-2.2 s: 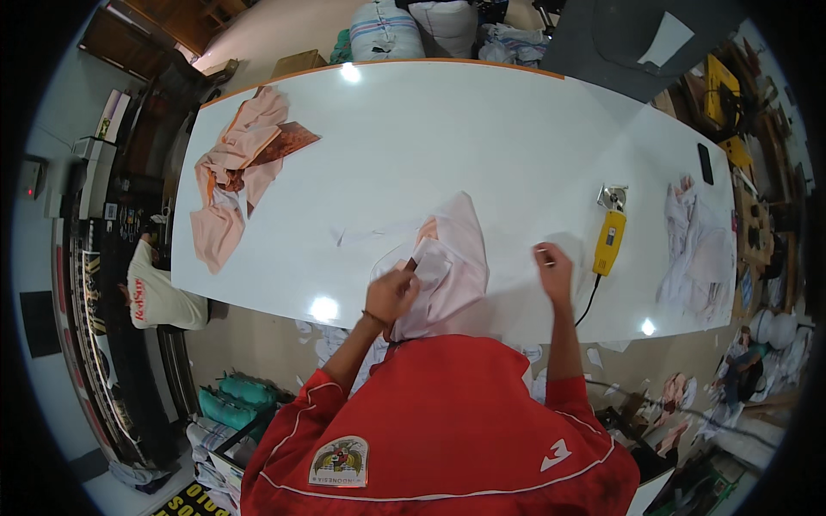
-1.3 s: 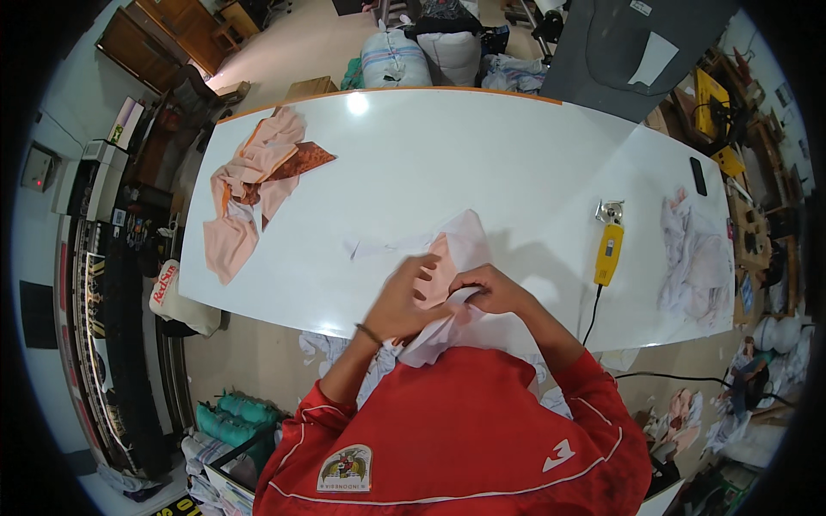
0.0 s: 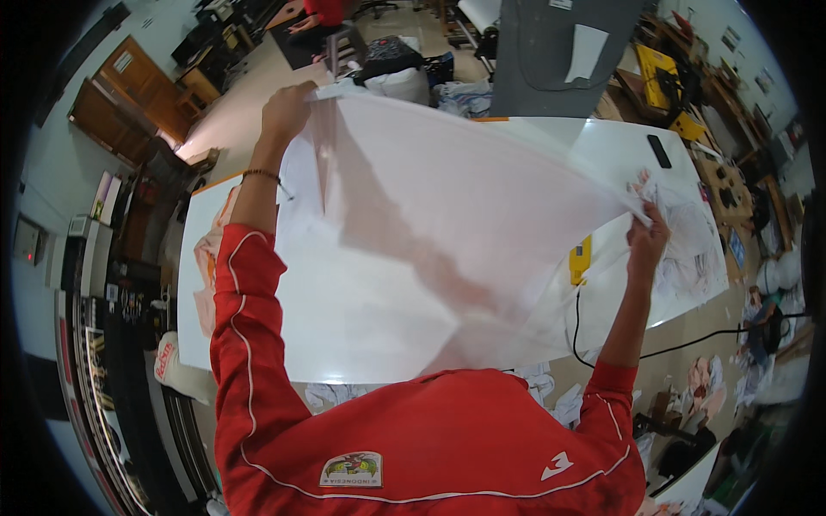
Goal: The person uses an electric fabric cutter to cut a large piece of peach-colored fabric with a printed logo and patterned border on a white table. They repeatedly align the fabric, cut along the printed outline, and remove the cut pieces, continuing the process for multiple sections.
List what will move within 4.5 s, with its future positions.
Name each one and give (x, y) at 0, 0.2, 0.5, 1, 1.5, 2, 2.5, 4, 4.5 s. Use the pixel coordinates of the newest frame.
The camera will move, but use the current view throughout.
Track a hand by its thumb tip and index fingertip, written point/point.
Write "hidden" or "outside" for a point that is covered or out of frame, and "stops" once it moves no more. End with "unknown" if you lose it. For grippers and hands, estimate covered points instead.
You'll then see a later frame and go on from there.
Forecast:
peach fabric panel with brown striped border: (452, 206) (525, 146) (450, 164) (406, 229) (379, 217) (416, 239) (418, 235) (447, 265) (448, 266)
yellow electric fabric cutter: (581, 255) (581, 255) (581, 255) (581, 255) (581, 255) (572, 246) (558, 234) (528, 322) (525, 304)
left hand: (300, 100)/(310, 85) (315, 57)/(327, 40) (287, 159)/(297, 144) (223, 233)/(223, 220) (239, 399)/(238, 380) (417, 374)/(424, 363) (466, 338)/(468, 310) (418, 360)/(402, 338) (356, 322)/(340, 306)
right hand: (634, 220)/(634, 204) (683, 271)/(688, 254) (602, 311)/(599, 303) (567, 122)/(557, 126) (561, 81)/(553, 83) (573, 216)/(591, 217) (552, 231)/(551, 237) (521, 346)/(551, 316) (517, 325)/(549, 300)

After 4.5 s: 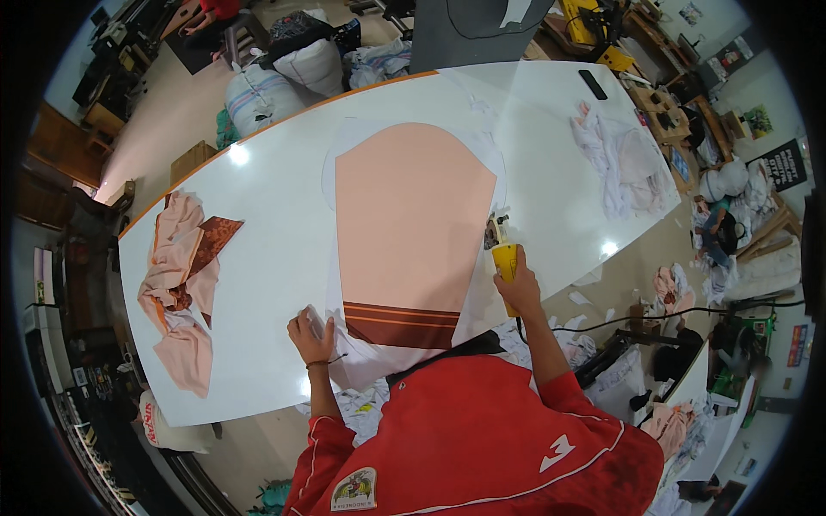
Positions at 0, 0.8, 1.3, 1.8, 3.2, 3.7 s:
yellow electric fabric cutter: (503, 255) (494, 255) (493, 245) (499, 218) (531, 179) (514, 161)
right hand: (497, 277)/(521, 245) (491, 274)/(521, 248) (492, 263)/(522, 241) (497, 236)/(524, 216) (530, 209)/(526, 174) (510, 192)/(506, 157)

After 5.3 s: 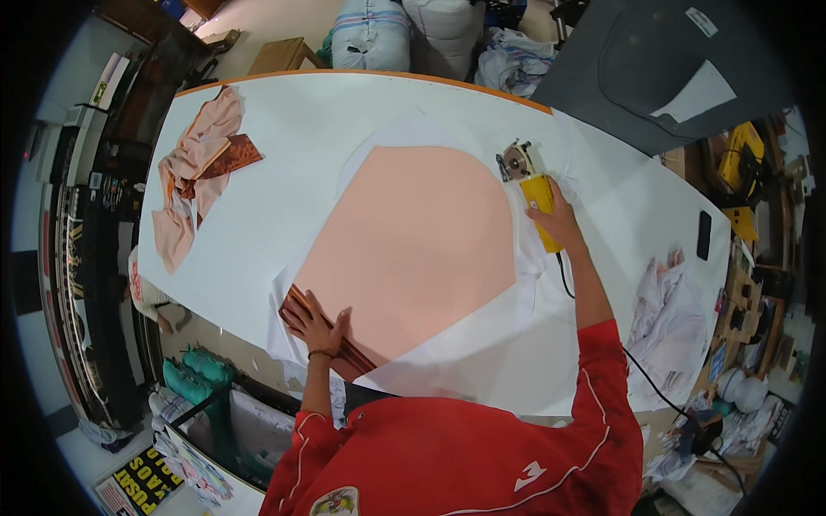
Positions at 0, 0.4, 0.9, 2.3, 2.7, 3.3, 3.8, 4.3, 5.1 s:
peach fabric panel with brown striped border: (407, 255) (367, 232) (421, 260) (417, 263) (417, 263) (414, 260) (414, 263) (414, 268) (416, 270)
yellow electric fabric cutter: (534, 192) (552, 341) (532, 408) (511, 375) (531, 347) (543, 324) (551, 304) (553, 269) (527, 207)
left hand: (344, 312)/(305, 291) (300, 237)/(271, 214) (525, 293)/(525, 251) (330, 305)/(307, 280) (322, 308)/(299, 287) (322, 307)/(298, 288) (323, 310)/(298, 290) (324, 315)/(297, 295) (326, 316)/(298, 297)
right hand: (530, 211)/(547, 174) (539, 352)/(561, 327) (517, 418)/(539, 401) (495, 391)/(524, 382) (515, 365)/(543, 354) (529, 345)/(555, 331) (544, 327)/(565, 306) (553, 295)/(568, 266) (523, 232)/(543, 208)

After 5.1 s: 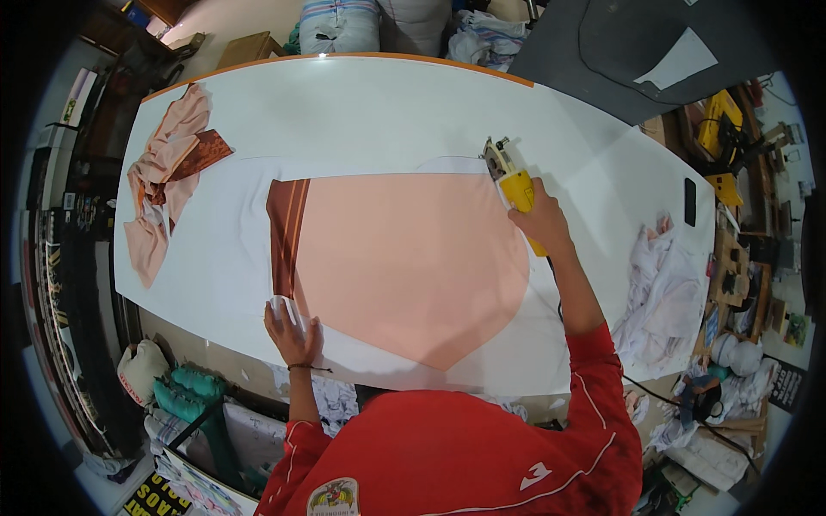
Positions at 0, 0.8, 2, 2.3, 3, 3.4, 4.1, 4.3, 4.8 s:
peach fabric panel with brown striped border: (403, 262) (417, 246) (408, 279) (409, 282) (405, 269) stops
yellow electric fabric cutter: (515, 187) (579, 290) (528, 369) (531, 351) (532, 327) (527, 304) (511, 256) (504, 238) (482, 181)
left hand: (312, 319)/(282, 301) (367, 137)/(331, 112) (421, 384)/(430, 369) (402, 380)/(406, 373) (312, 324)/(304, 317) (315, 323)/(305, 319) (318, 325)/(308, 323) stops
right hand: (513, 213)/(532, 187) (567, 298)/(576, 294) (520, 390)/(545, 368) (525, 375)/(549, 348) (527, 352)/(547, 323) (523, 329)/(542, 299) (509, 284)/(526, 252) (502, 265)/(520, 234) (481, 208)/(499, 180)

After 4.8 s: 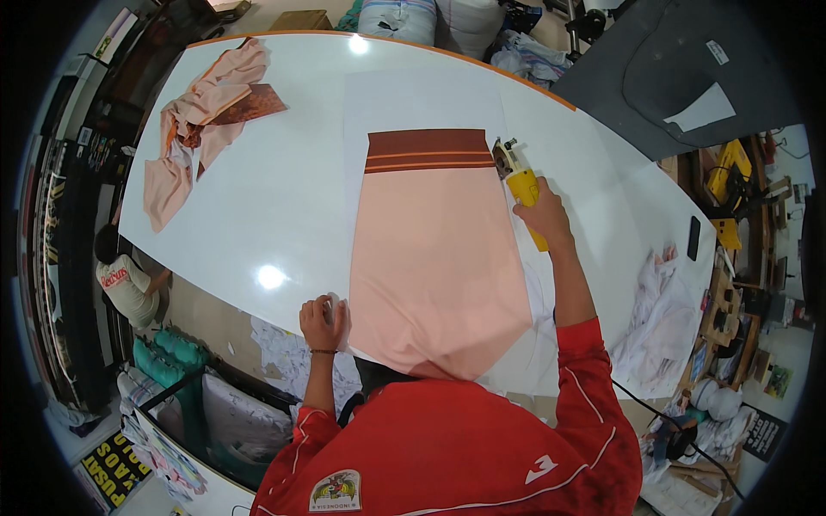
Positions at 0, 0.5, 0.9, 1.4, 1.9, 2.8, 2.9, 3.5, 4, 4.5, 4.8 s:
peach fabric panel with brown striped border: (434, 255) (434, 253) (435, 254) (392, 253) (314, 241) (345, 246) (367, 252) (369, 253) (370, 257) stops
yellow electric fabric cutter: (520, 184) (512, 158) (507, 137) (523, 144) (562, 295) (541, 284) (556, 299) (514, 373) (514, 347) (517, 323) (516, 294)
left hand: (340, 302)/(329, 299) (341, 304)/(330, 301) (368, 317)/(351, 299) (345, 339)/(338, 281) (377, 237)/(361, 198) (303, 262)/(274, 248) (317, 261)/(289, 241) (298, 263)/(268, 237) (296, 279)/(268, 259) stops
right hand: (517, 208)/(535, 186) (511, 181)/(527, 160) (502, 159)/(521, 141) (510, 159)/(524, 152) (546, 305)/(559, 296) (533, 287)/(534, 286) (546, 298)/(546, 298) (504, 393)/(528, 373) (505, 368)/(528, 347) (508, 345)/(530, 323) (508, 315)/(531, 297)

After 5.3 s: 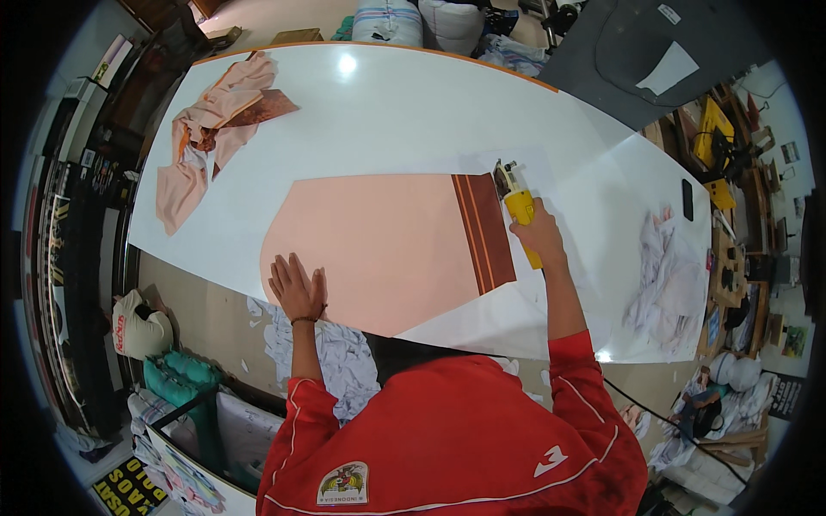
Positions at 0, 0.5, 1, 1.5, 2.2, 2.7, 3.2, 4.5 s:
peach fabric panel with brown striped border: (385, 250) (367, 248) (370, 237) (467, 177) (447, 207) stops
yellow electric fabric cutter: (518, 204) (522, 169) (581, 342) (545, 378) (543, 342) (545, 332) (544, 323) (543, 219)
left hand: (317, 273)/(290, 254) (296, 254)/(269, 235) (430, 197)/(385, 165) (514, 237)/(523, 204) (453, 336)/(458, 328) (387, 299)/(381, 287) (406, 305)/(385, 286) (408, 305)/(388, 291)
right hand: (514, 225)/(531, 206) (516, 184)/(524, 172) (574, 350)/(579, 337) (536, 386)/(544, 376) (537, 365)/(558, 343) (541, 353)/(558, 331) (539, 345)/(557, 324) (537, 239)/(555, 223)

